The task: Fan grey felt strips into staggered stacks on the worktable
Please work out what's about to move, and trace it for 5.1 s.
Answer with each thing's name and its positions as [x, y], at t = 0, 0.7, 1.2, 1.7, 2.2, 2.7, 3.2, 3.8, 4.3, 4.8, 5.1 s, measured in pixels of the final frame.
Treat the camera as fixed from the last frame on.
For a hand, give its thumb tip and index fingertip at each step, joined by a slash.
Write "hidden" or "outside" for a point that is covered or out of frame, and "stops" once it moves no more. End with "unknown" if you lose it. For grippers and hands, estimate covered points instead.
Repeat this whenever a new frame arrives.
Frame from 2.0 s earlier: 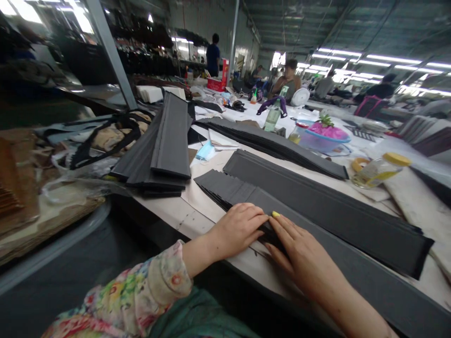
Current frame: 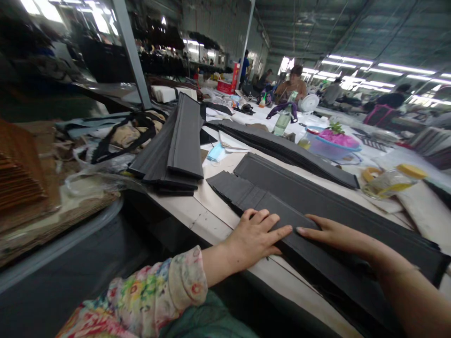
stack of long grey felt strips: [317, 249] [331, 234] [341, 254] [336, 265] [343, 264] [326, 249] [325, 248] [326, 247] [326, 246] [323, 244] [322, 244]
left hand: [283, 254]/[291, 229] [299, 242]/[309, 209] [312, 238]/[300, 209] [327, 231]/[303, 220] [312, 219]/[305, 215] [249, 196]/[255, 192] [245, 201]/[247, 197] [249, 216]/[259, 214] [250, 213]/[261, 209] [246, 222]/[247, 216] [246, 222]/[245, 217]
right hand: [299, 229]/[299, 219] [303, 239]/[307, 216] [360, 264]/[373, 247] [388, 262]/[384, 263] [298, 257]/[299, 241] [295, 255]/[299, 240] [303, 249]/[301, 238] [303, 255]/[293, 232] [305, 256]/[295, 233] [297, 256]/[295, 234] [303, 255]/[295, 233]

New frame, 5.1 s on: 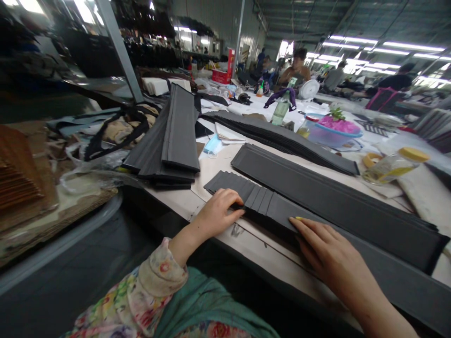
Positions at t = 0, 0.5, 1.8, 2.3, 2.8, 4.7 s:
stack of long grey felt strips: [317, 229] [318, 229] [327, 238] [327, 237] [341, 244] [331, 241]
left hand: [242, 212]/[241, 207] [244, 211]/[242, 207] [300, 242]/[304, 235] [316, 236]/[304, 223] [309, 236]/[301, 232] [306, 239]/[304, 231]
right hand: [299, 240]/[291, 220] [303, 244]/[293, 222] [384, 230]/[343, 210] [373, 228]/[321, 210] [377, 279]/[370, 257] unknown

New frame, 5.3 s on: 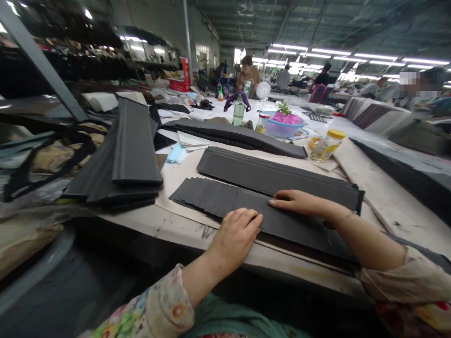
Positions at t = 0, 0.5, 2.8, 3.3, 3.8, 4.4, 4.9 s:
stack of long grey felt strips: [285, 222] [274, 219] [253, 122] [225, 119] [218, 122] [225, 121] [225, 121]
left hand: [258, 230]/[264, 219] [257, 236]/[265, 223] [174, 97]/[174, 91] [160, 99]/[157, 94] [200, 118]/[200, 120] [234, 147]/[238, 137] [248, 179]/[254, 154]
right hand: [271, 202]/[271, 204] [276, 225]/[275, 207] unknown

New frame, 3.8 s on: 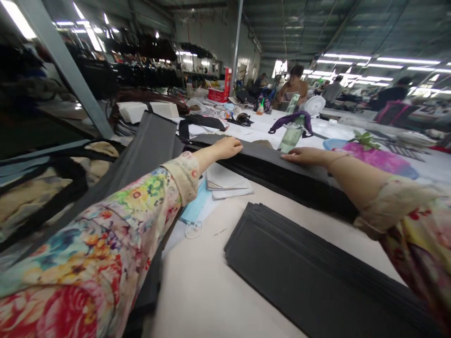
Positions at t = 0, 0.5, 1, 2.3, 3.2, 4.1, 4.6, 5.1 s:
stack of long grey felt strips: [268, 156] [289, 167] stops
stack of long grey felt strips: [328, 277] [328, 277] [349, 279] [366, 295] [349, 292] [370, 306] [355, 297] [349, 280]
left hand: [243, 148]/[242, 149] [321, 248]/[324, 214] outside/[409, 318] [245, 221]/[255, 214] [260, 235]/[283, 236] [273, 242]/[275, 234] [263, 242]/[251, 228] outside
right hand: [283, 154]/[292, 155] [341, 237]/[334, 235] outside/[382, 286] outside unknown

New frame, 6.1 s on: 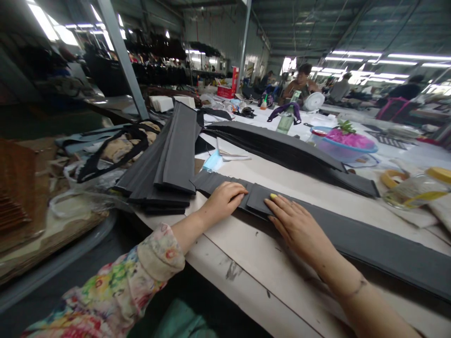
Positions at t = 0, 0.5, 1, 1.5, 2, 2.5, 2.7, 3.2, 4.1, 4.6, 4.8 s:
left hand: [242, 196]/[249, 195] [233, 187]/[240, 184] [230, 191]/[234, 190] [242, 204]/[245, 197] [242, 203]/[247, 199] [243, 208]/[249, 202] [242, 203]/[244, 193] [237, 208]/[235, 187] [236, 205]/[234, 190] stops
right hand: [272, 218]/[266, 201] [267, 223]/[265, 202] [275, 217]/[265, 201] [281, 218]/[269, 202] [286, 224]/[273, 207] [276, 227]/[272, 207] [282, 223]/[273, 207] [279, 218]/[266, 203] [274, 215]/[263, 200] [286, 222]/[272, 206] [283, 219]/[268, 204]

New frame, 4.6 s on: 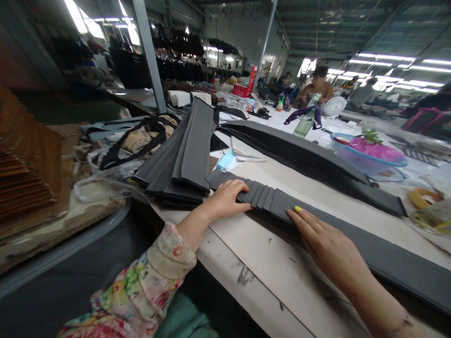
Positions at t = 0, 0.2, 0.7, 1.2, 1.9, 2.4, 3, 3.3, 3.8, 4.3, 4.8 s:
left hand: [250, 207]/[249, 193] [251, 207]/[249, 193] [246, 208]/[243, 186] [249, 205]/[249, 191] [249, 200]/[250, 188] [264, 201]/[263, 192] [250, 199]/[250, 189] [250, 201]/[250, 189] [240, 203]/[250, 184] [243, 204]/[249, 190] [240, 198]/[248, 186]
right hand: [305, 232]/[290, 213] [302, 229]/[286, 210] [291, 231]/[286, 209] [299, 229]/[296, 208] [298, 229]/[296, 209] [306, 227]/[295, 207] [320, 232]/[305, 213] [316, 229]/[301, 211] [305, 234]/[302, 212] [313, 232]/[301, 212] [317, 233]/[303, 213]

